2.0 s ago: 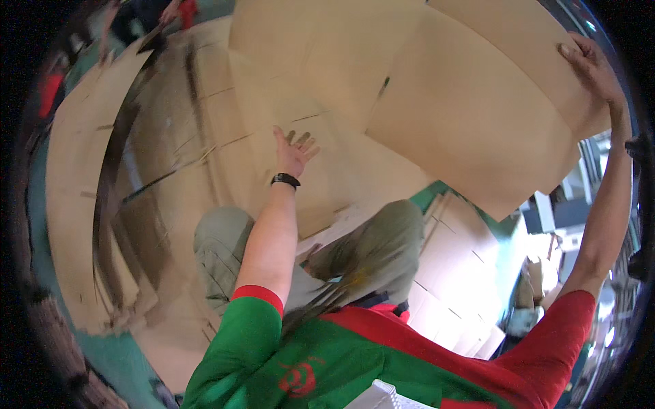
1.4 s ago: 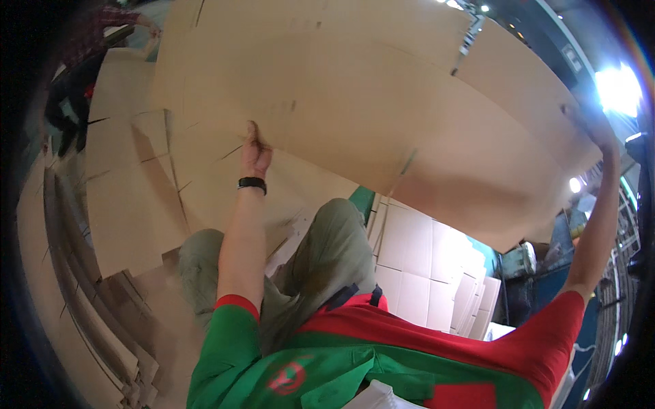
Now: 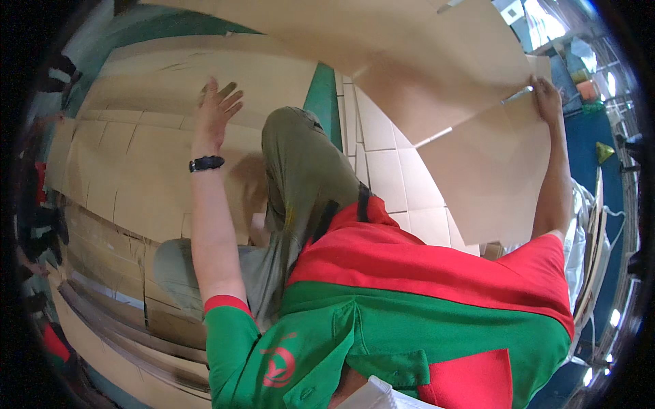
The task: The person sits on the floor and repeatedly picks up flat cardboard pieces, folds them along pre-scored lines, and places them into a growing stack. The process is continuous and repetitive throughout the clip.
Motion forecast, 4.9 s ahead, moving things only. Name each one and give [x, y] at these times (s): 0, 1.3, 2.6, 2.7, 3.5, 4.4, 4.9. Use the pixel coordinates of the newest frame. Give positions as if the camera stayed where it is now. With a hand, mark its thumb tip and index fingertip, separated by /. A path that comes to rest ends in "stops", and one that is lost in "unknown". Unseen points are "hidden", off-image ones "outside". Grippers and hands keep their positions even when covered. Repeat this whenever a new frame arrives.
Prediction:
flat slotted cardboard sheet: [420, 77] [357, 95] stops
flat slotted cardboard sheet: hidden hidden [116, 159] [110, 162] [100, 167] [167, 121] [230, 107]
left hand: [211, 84]/[215, 84] [182, 207]/[188, 212] [146, 207]/[148, 203] [143, 217]/[144, 212] [160, 218]/[162, 215] [164, 204]/[175, 190] [166, 188]/[170, 178]
right hand: [531, 77]/[535, 82] [458, 169]/[465, 159] [228, 91]/[229, 100] [219, 93]/[222, 102] [135, 127]/[138, 125] outside [430, 25]/[421, 18]

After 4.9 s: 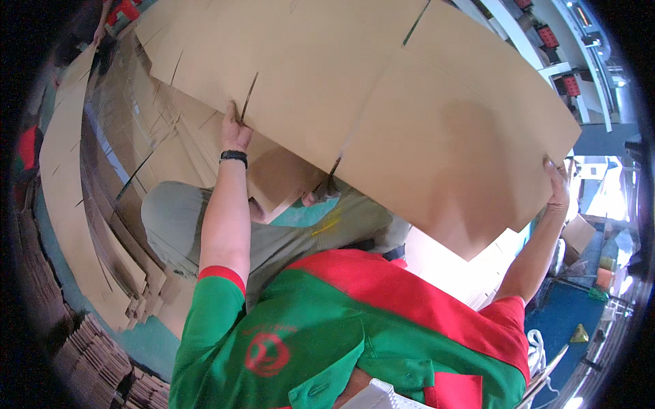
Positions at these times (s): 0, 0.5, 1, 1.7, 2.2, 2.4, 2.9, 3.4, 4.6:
flat slotted cardboard sheet: [368, 97] [369, 117] [334, 91] [244, 56] [239, 85] [246, 95] stops
flat slotted cardboard sheet: hidden hidden hidden [63, 218] [63, 218] [63, 218] [74, 208] [124, 113] [282, 90]
left hand: [228, 102]/[238, 95] [234, 99]/[245, 92] [241, 94]/[252, 87] [154, 78]/[162, 87] [128, 252]/[134, 250] [131, 278]/[138, 277] [122, 264]/[121, 258] [186, 114]/[183, 107] [229, 123]/[228, 123]
right hand: [547, 162]/[544, 148] [551, 174]/[549, 160] [549, 186]/[545, 174] [395, 72]/[394, 71] [349, 114]/[374, 98] [337, 105]/[355, 85] [310, 109]/[315, 93] [163, 71]/[172, 71] [397, 87]/[389, 80]

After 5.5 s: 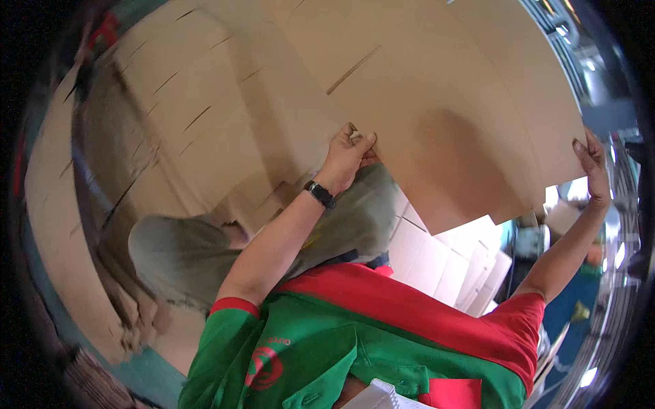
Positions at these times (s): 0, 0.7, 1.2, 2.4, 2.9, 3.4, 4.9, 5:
flat slotted cardboard sheet: [440, 97] [449, 232] [428, 280] stops
flat slotted cardboard sheet: [56, 204] [56, 204] [56, 204] [97, 98] [167, 99] [192, 98] [208, 42] [212, 36]
left hand: [372, 136]/[371, 129] [347, 111]/[344, 100] [113, 157]/[113, 151] [134, 123]/[140, 121] [202, 121]/[205, 124] [187, 174]/[185, 181] [255, 110]/[253, 113] [262, 106]/[259, 109]
right hand: [575, 144]/[570, 126] [453, 346]/[454, 345] [438, 339]/[444, 335] [227, 100]/[224, 103] [262, 93]/[266, 93] [288, 111]/[300, 103] outside outside

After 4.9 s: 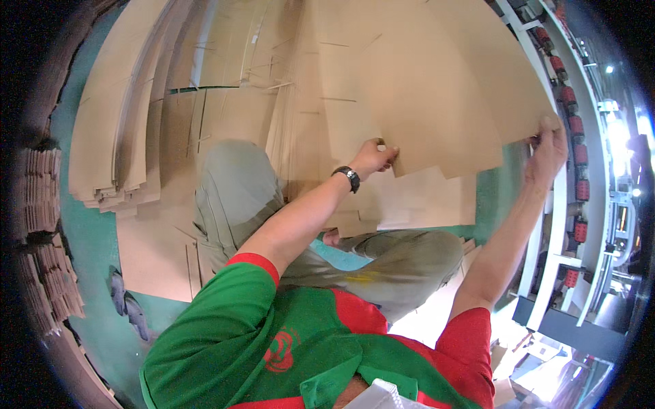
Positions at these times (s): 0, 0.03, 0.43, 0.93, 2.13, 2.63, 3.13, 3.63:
flat slotted cardboard sheet: [440, 82] [446, 82] [514, 123] [514, 229] [513, 240] [512, 246] [503, 260] [501, 257]
left hand: [395, 149]/[387, 145] [404, 152]/[394, 147] [453, 191]/[442, 176] [421, 134]/[425, 146] [420, 170]/[421, 171] [423, 169]/[424, 171] [423, 166]/[424, 169] [426, 164]/[433, 170]
right hand: [542, 118]/[544, 111] [552, 122]/[555, 114] [614, 213]/[617, 203] [567, 394]/[573, 385] outside outside stops

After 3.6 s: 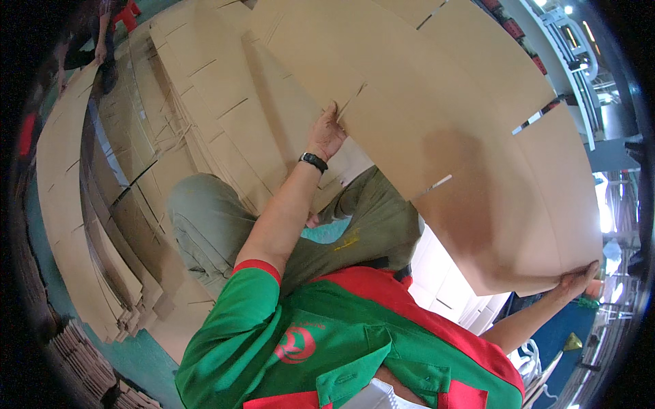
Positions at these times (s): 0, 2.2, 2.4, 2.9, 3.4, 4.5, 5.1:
flat slotted cardboard sheet: [445, 128] [378, 152] [382, 156] [396, 167] [346, 120] [380, 120] [431, 132]
left hand: [332, 102]/[341, 102] [284, 115]/[288, 117] [278, 112]/[287, 113] [279, 128]/[291, 132] [358, 234]/[339, 231] [299, 103]/[318, 104] [424, 118]/[421, 106]
right hand: [596, 263]/[595, 252] [495, 206]/[489, 206] [495, 205]/[489, 206] [491, 199]/[484, 200] [475, 199]/[475, 196] [480, 224]/[479, 219] [487, 250]/[494, 246]

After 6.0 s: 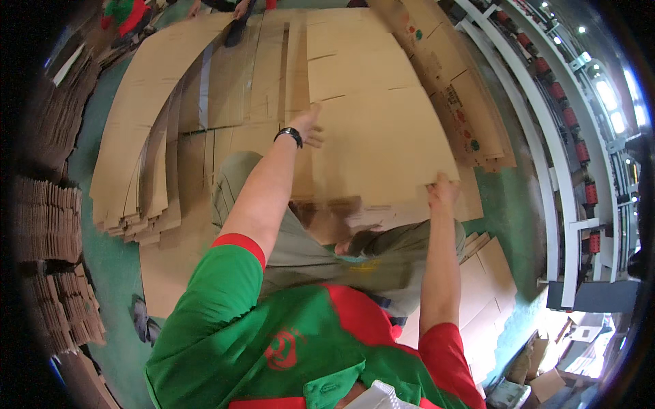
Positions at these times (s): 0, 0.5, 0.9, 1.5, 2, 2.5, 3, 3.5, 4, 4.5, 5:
flat slotted cardboard sheet: [368, 112] [336, 125] [331, 111] [331, 111] [331, 111] [331, 111] hidden hidden hidden hidden hidden
flat slotted cardboard sheet: [138, 107] [138, 107] [138, 107] [141, 119] [146, 92] [243, 92] [337, 96] [353, 101] [350, 121] [350, 123] [349, 109]
left hand: [322, 100]/[316, 113] [235, 113]/[238, 107] [126, 210]/[129, 216] [127, 215]/[125, 220] [107, 200]/[108, 198] [267, 135]/[268, 130] [353, 143]/[350, 137] [281, 142]/[278, 148] [295, 151]/[292, 156] [294, 165]/[292, 169] [297, 166]/[295, 171]
right hand: [442, 172]/[448, 167] [403, 188]/[401, 189] [407, 182]/[426, 180] [406, 194]/[424, 188] [387, 183]/[400, 174] [300, 111]/[289, 115] [394, 159]/[391, 157] [412, 152]/[409, 153] [420, 157]/[417, 158] stops

